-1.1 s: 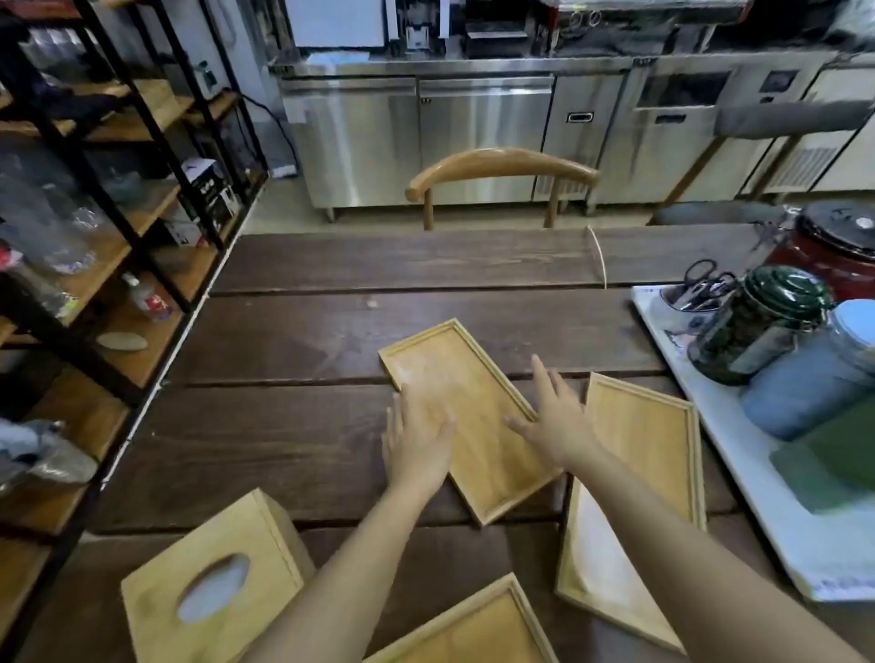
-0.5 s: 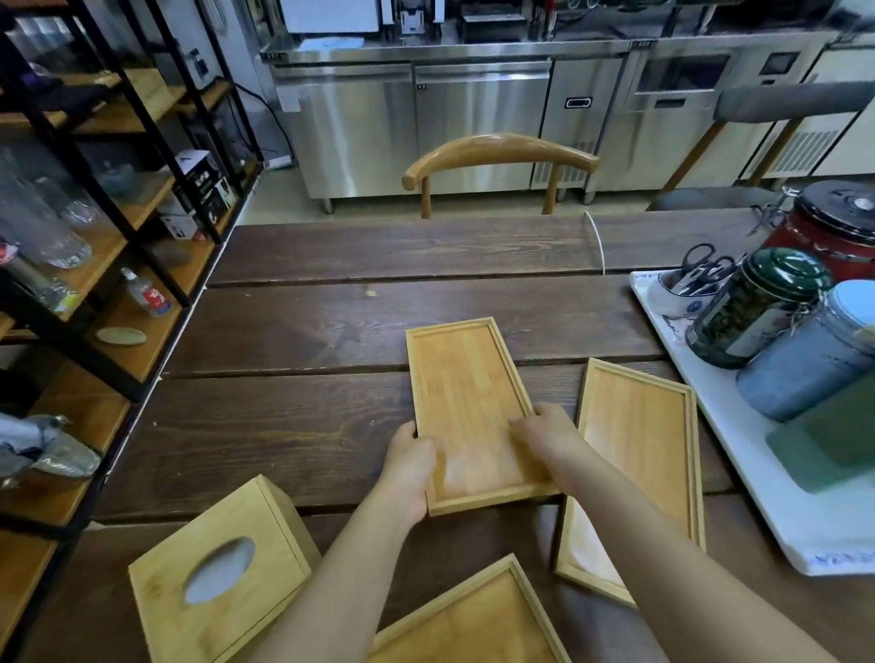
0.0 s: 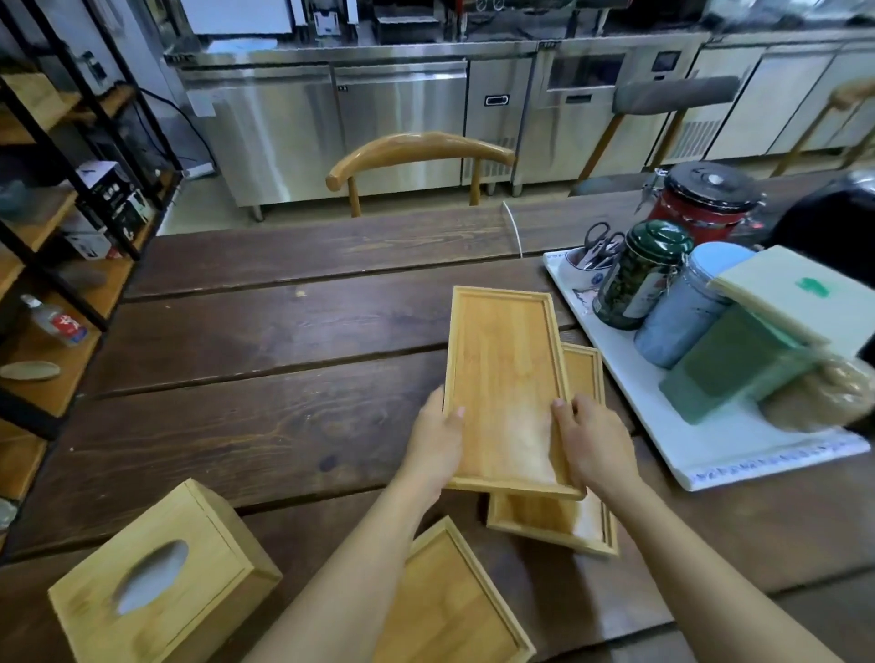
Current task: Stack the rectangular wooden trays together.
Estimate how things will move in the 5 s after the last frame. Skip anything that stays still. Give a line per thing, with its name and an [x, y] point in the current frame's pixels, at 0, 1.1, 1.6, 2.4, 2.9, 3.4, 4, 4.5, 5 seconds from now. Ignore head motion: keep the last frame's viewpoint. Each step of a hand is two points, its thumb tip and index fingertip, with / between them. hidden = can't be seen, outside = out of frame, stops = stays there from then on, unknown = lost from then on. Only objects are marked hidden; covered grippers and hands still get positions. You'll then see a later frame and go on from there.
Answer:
rectangular wooden tray: [509, 390] [567, 453] [567, 453] [567, 453] [567, 453] hidden hidden hidden hidden
rectangular wooden tray: [440, 612] [440, 612] [400, 636] [379, 597] [472, 394] [560, 424] [556, 435] [551, 441] [550, 442]
left hand: [459, 399]/[466, 381] [473, 483]/[450, 438] outside/[227, 643] outside/[177, 612] [290, 481]/[252, 400] [519, 454]/[524, 420] [511, 450]/[508, 417] [529, 410]/[507, 391] [527, 365]/[513, 353]
right hand: [559, 392]/[564, 419] [549, 443]/[557, 434] [449, 553]/[457, 522] [461, 548]/[479, 510] [587, 475]/[576, 502] [639, 494]/[635, 524] [618, 480]/[626, 508] [602, 416]/[597, 404] [593, 370]/[582, 363]

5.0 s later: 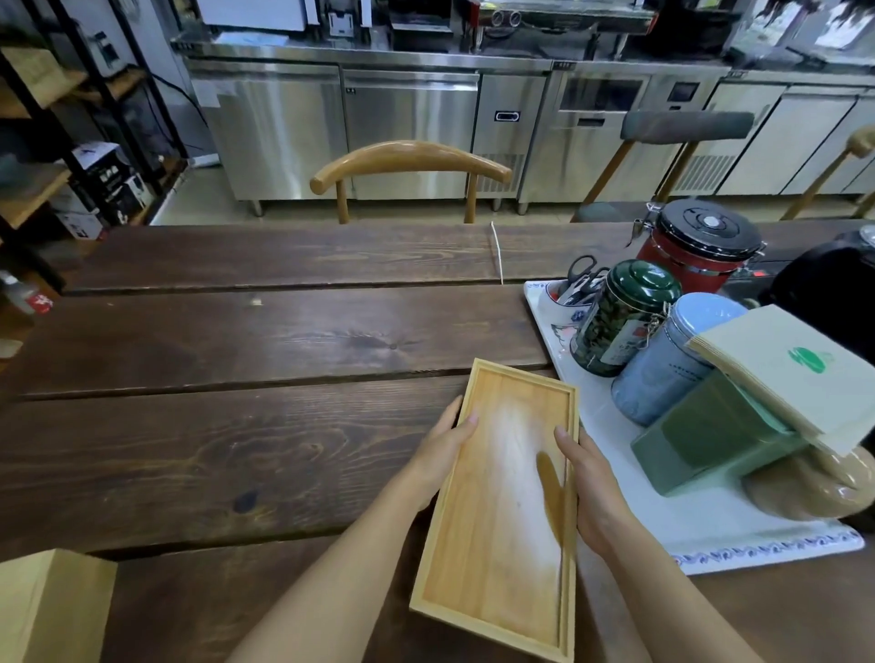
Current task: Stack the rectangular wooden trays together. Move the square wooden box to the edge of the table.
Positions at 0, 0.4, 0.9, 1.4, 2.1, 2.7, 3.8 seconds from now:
rectangular wooden tray: [505, 496] [505, 498] [506, 498] [540, 442] [552, 432] [540, 441] hidden
left hand: [481, 410]/[472, 392] [481, 419]/[474, 396] [457, 471]/[457, 435] [489, 440]/[475, 407] [505, 434]/[482, 401] [374, 438]/[365, 414] outside
right hand: [553, 425]/[546, 412] [548, 439]/[544, 420] [546, 491]/[558, 458] [567, 419]/[560, 409] [588, 415]/[577, 406] [488, 398]/[499, 379] outside/[39, 583]

